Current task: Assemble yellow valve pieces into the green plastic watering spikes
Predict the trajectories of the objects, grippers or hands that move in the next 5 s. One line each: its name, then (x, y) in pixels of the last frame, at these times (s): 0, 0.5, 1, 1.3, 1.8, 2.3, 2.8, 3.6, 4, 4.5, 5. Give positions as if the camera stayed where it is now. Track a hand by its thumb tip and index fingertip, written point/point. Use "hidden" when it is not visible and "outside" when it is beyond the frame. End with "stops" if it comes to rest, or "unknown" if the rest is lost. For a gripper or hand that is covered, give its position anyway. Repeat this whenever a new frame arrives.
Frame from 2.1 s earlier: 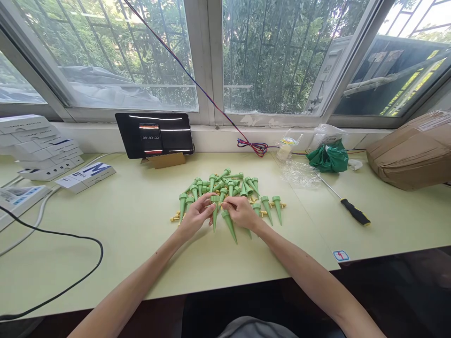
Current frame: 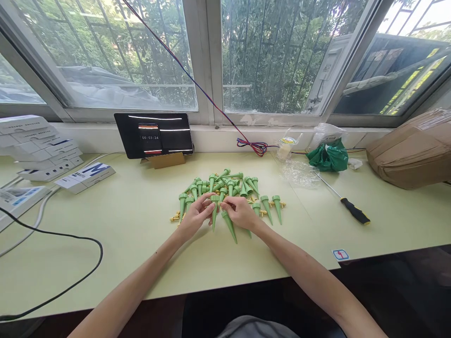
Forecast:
green watering spike: (214, 209) (207, 206) (205, 205) (203, 204) (207, 205) stops
left hand: (215, 204)/(218, 196) (211, 198)/(209, 193) (212, 200)/(207, 192) (211, 199)/(206, 191) (213, 201)/(209, 192) (214, 203)/(211, 192) (214, 201)/(211, 193) stops
right hand: (220, 204)/(224, 212) (233, 188)/(231, 194) (235, 189)/(234, 193) (241, 185)/(239, 188) (244, 196)/(241, 200) (242, 198)/(242, 199) (240, 193)/(241, 196) (231, 198)/(231, 201) (226, 203)/(227, 203) stops

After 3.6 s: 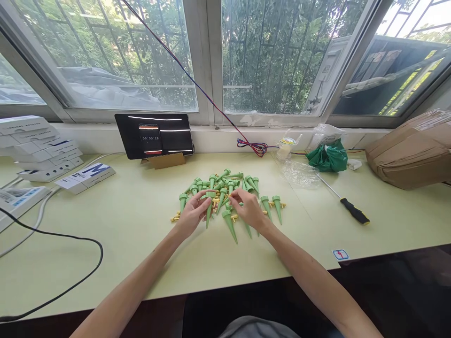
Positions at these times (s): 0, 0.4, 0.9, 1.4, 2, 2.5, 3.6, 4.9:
right hand: (231, 198)/(231, 201) (226, 204)/(227, 203) (225, 204)/(226, 204) (224, 205)/(224, 204) (223, 206)/(224, 205) (222, 206)/(224, 205) (224, 206)/(225, 212) (222, 207)/(225, 211)

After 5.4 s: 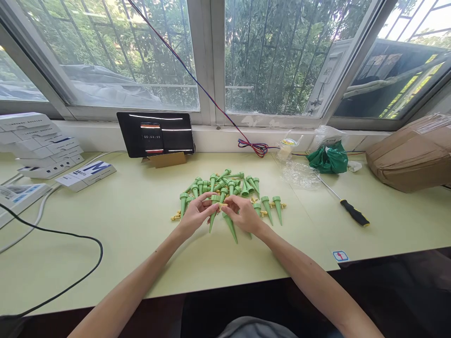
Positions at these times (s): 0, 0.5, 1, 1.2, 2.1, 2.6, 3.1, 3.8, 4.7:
right hand: (222, 208)/(224, 208) (223, 206)/(224, 211) (224, 205)/(226, 213) (225, 202)/(229, 217) (225, 201)/(229, 213) (225, 202)/(230, 214) (225, 202)/(230, 214) (224, 203)/(227, 212) (224, 205)/(226, 208)

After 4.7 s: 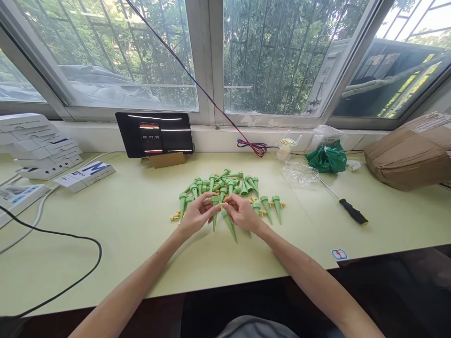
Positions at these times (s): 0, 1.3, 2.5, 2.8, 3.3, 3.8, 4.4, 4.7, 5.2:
green watering spike: (215, 210) (216, 211) (216, 213) (216, 212) (215, 212) (217, 211) (222, 219) (228, 223) (223, 224)
yellow valve piece: (222, 205) (223, 207) (224, 208) (224, 208) (222, 206) (223, 205) (228, 212) (231, 214) hidden
left hand: (220, 206)/(219, 197) (221, 209)/(221, 199) (220, 206)/(222, 198) (220, 206)/(222, 199) (219, 205)/(220, 198) (219, 204)/(219, 200) (222, 210)/(221, 210) (229, 214)/(227, 215) (228, 215)/(228, 210)
right hand: (223, 205)/(226, 208) (225, 202)/(231, 213) (221, 207)/(226, 214) (219, 213)/(225, 211) (222, 204)/(225, 212) (223, 201)/(228, 212) (235, 192)/(235, 201) (238, 189)/(237, 198) (270, 193)/(271, 188)

